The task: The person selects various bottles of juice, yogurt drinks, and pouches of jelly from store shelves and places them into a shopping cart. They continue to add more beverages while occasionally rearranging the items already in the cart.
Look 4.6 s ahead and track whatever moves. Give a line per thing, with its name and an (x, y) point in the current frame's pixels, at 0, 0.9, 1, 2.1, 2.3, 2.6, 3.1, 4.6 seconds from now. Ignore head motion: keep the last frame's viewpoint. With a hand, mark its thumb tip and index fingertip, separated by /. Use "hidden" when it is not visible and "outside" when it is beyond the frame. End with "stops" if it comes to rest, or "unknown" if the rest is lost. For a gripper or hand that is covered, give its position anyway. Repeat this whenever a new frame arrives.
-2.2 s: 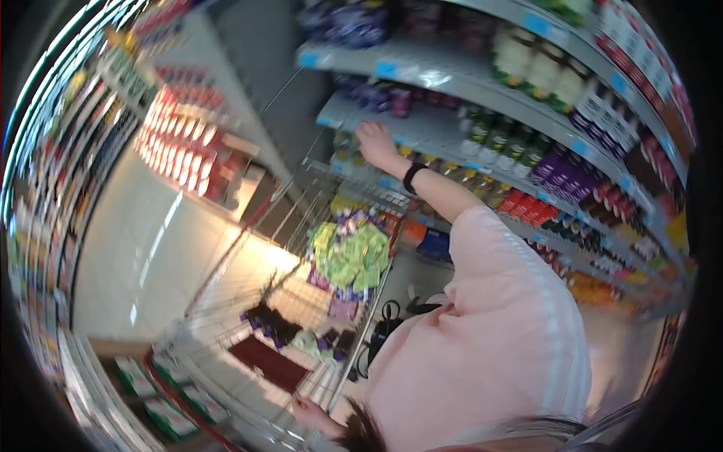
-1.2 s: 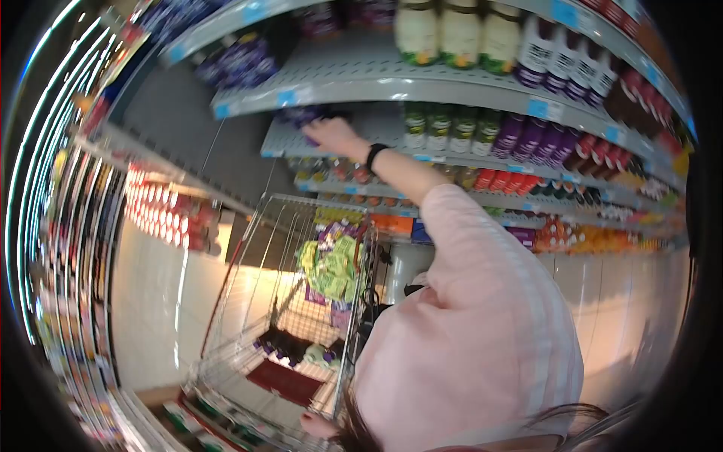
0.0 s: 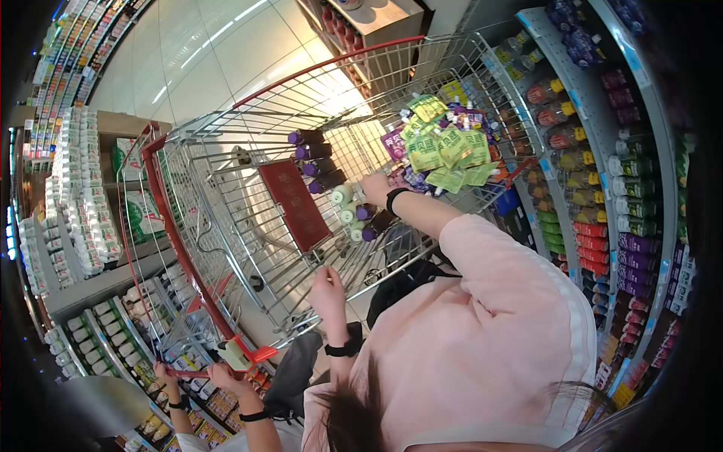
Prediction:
wire shopping cart with red handle: (333, 181) (344, 164) (346, 169) (355, 161) (355, 159) (351, 156) (362, 162) (369, 149)
purple jelly pouch: (390, 201) (397, 194) stops
left hand: (331, 269)/(329, 271) (328, 268)/(325, 269) (328, 269)/(325, 271) (330, 270)/(321, 270) (331, 269)/(321, 270) (324, 265)/(315, 266) (324, 265)/(315, 264) (327, 264)/(320, 265)
right hand: (368, 196)/(371, 187) (400, 196)/(395, 190) (425, 193)/(420, 184) (476, 188)/(475, 184) (474, 188)/(474, 184) (476, 185)/(476, 183) (476, 188)/(476, 183) (476, 188)/(477, 190)

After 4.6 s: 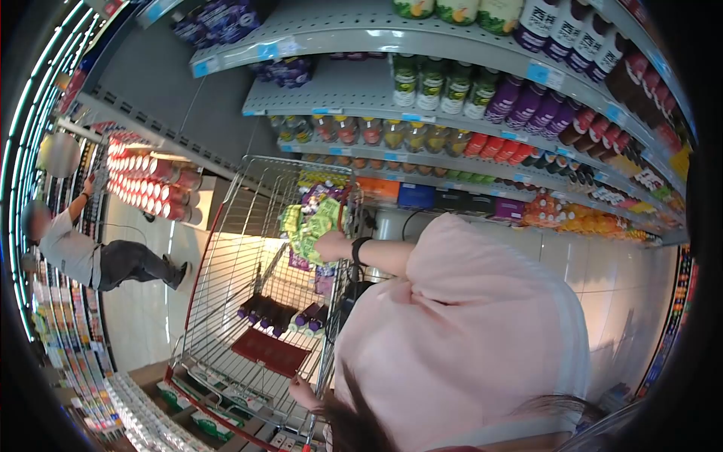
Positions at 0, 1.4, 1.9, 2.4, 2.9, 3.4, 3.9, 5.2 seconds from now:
wire shopping cart with red handle: (271, 288) (272, 290) (274, 290) (272, 303) (268, 307) (265, 318) (256, 332) (247, 336)
pair of green juice bottles with white caps: (418, 81) (418, 81) (418, 81) (410, 77) (409, 84) (335, 176) (269, 290) (285, 313)
left hand: (299, 375)/(299, 378) (304, 339)/(307, 343) (303, 340)/(304, 342) (303, 340)/(304, 342) (303, 340)/(303, 342) (303, 341)/(303, 341) (290, 382)/(292, 383) (292, 379)/(293, 380)
right hand: (330, 254)/(334, 253) (526, 382)/(530, 416) (404, 101)/(392, 85) (395, 68)/(405, 37) (390, 73)/(389, 50) (304, 185)/(300, 158) (255, 308)/(247, 293) (282, 316)/(285, 311)

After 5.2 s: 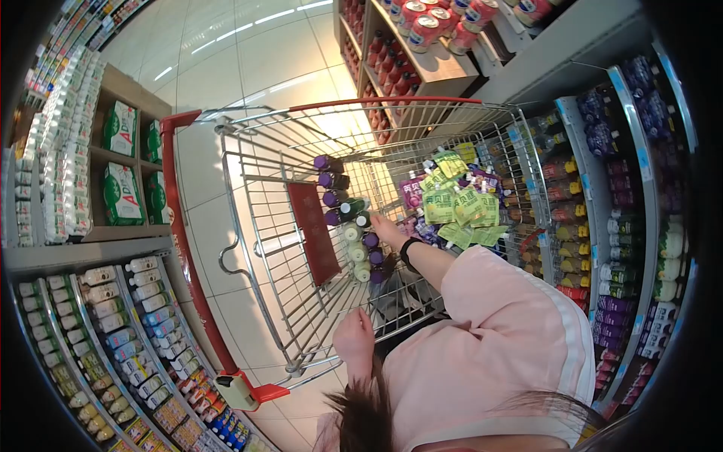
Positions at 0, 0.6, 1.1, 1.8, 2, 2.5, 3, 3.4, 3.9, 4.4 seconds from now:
wire shopping cart with red handle: (361, 215) (401, 212) (455, 221) (467, 225) (466, 227) (435, 220) (398, 235) (369, 220) (348, 215) (346, 214)
pair of green juice bottles with white caps: (617, 281) (617, 281) (617, 281) (617, 282) (618, 282) (602, 253) (511, 192) (413, 173) (367, 166) (349, 180)
left hand: (362, 312)/(360, 312) (359, 313)/(352, 312) (429, 289)/(420, 286) (468, 289)/(460, 288) (466, 292)/(461, 289) (389, 309)/(383, 304) (381, 308)/(379, 309) (380, 308)/(378, 311) (383, 307)/(380, 304) (381, 306)/(378, 303)
right hand: (369, 220)/(371, 218) (490, 190)/(488, 183) (628, 264)/(636, 261) (627, 277)/(639, 271) (628, 274)/(638, 268) (619, 246)/(625, 242) (521, 187)/(533, 172) (411, 163)/(427, 157) (359, 162)/(375, 158) (344, 197)/(346, 196)

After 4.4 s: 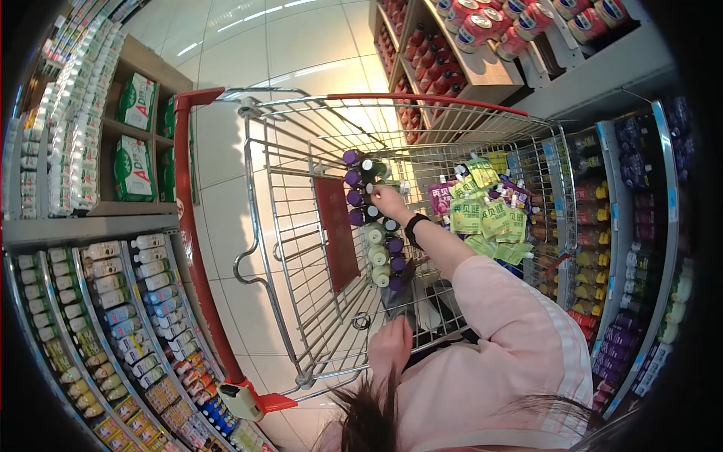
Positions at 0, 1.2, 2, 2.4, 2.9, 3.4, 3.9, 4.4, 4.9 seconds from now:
wire shopping cart with red handle: (378, 220) (473, 223) (470, 230) (471, 230) (467, 230) (458, 237) (433, 248) (403, 230) (386, 225)
pair of green juice bottles with white caps: (638, 269) (638, 269) (638, 269) (638, 269) (639, 276) (617, 248) (503, 202) (432, 205) (404, 218)
left hand: (405, 323)/(402, 320) (399, 318)/(390, 316) (396, 321)/(387, 320) (398, 320)/(389, 319) (401, 321)/(391, 320) (404, 322)/(396, 319) (382, 342)/(375, 342) (385, 335)/(379, 333) (381, 332)/(377, 328)
right hand: (372, 197)/(374, 195) (631, 262)/(638, 254) (653, 276)/(657, 274) (652, 270)/(655, 269) (648, 268)/(657, 265) (639, 246)/(649, 241) (519, 201)/(536, 182) (430, 201)/(444, 187) (402, 217)/(410, 208)

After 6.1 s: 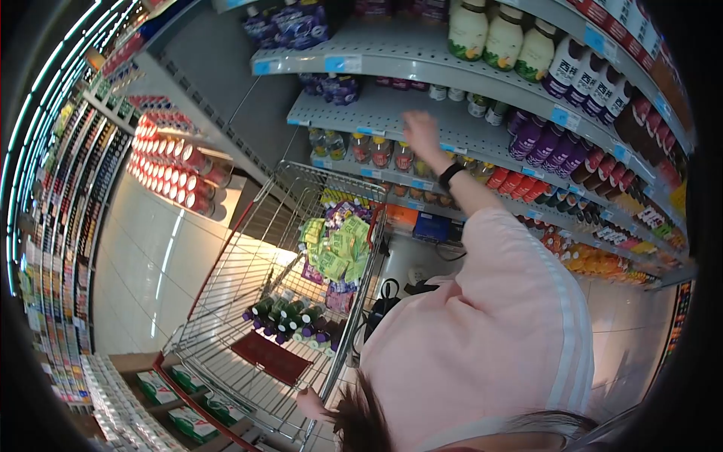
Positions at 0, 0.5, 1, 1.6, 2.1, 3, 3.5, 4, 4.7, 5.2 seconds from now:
wire shopping cart with red handle: (282, 299) (289, 295) (289, 290) (281, 298) (268, 331) (256, 335) (261, 327) (275, 307) (292, 290) (299, 291)
pair of green juice bottles with white caps: (487, 110) (487, 110) (498, 115) (366, 183) (304, 283) (325, 329) (321, 323) stops
left hand: (310, 389)/(308, 391) (306, 390)/(305, 392) (306, 393)/(303, 395) (305, 390)/(302, 393) (297, 390)/(299, 391) (299, 386)/(300, 387) (301, 385)/(304, 387) (305, 386)/(307, 388) (343, 313)/(344, 322) (341, 315)/(343, 326)
right hand: (407, 128)/(406, 116) (481, 89)/(490, 78) (485, 91)/(489, 80) (348, 177)/(357, 154) (293, 289)/(285, 272) (322, 332)/(319, 317) (333, 312)/(337, 310) (323, 277)/(325, 273) (370, 231)/(362, 223) (426, 162)/(422, 144)

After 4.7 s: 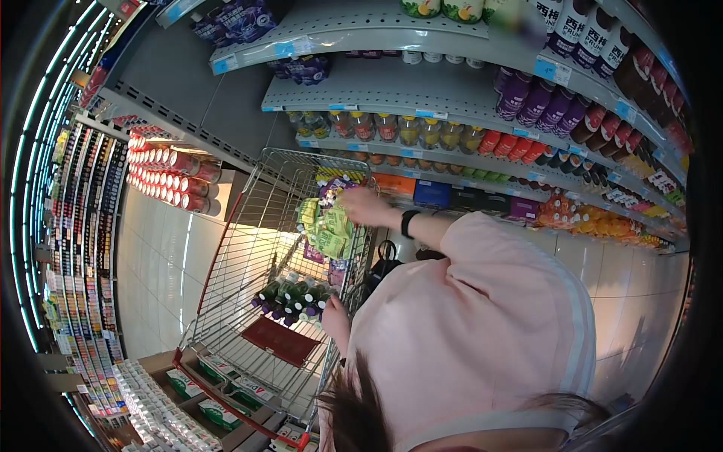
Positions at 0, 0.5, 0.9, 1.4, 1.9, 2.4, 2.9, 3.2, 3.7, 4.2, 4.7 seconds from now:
wire shopping cart with red handle: (282, 277) (289, 277) (280, 282) (282, 284) (278, 283) (277, 280) (277, 288) (272, 300) (261, 315) (258, 334) (256, 332)
pink drink bottle with yellow cap: (386, 128) (386, 128) (386, 128) (387, 126) (380, 124) (378, 128) (375, 129) (364, 152) (287, 245) (327, 296) (332, 304)
left hand: (333, 295)/(337, 304) (331, 298)/(335, 307) (329, 301)/(332, 310) (324, 305)/(327, 317) (310, 339)/(317, 348) (311, 338)/(317, 343) (310, 338)/(315, 343) (297, 354)/(304, 358) (288, 362)/(292, 364) stops
right hand: (351, 212)/(343, 204) (406, 132)/(400, 113) (386, 129)/(381, 108) (386, 126)/(382, 108) (373, 120)/(373, 102) (360, 118)/(367, 105) (378, 135)/(371, 126) (372, 154)/(360, 147) (294, 239)/(281, 234) (327, 295)/(326, 293) (327, 298)/(328, 297)

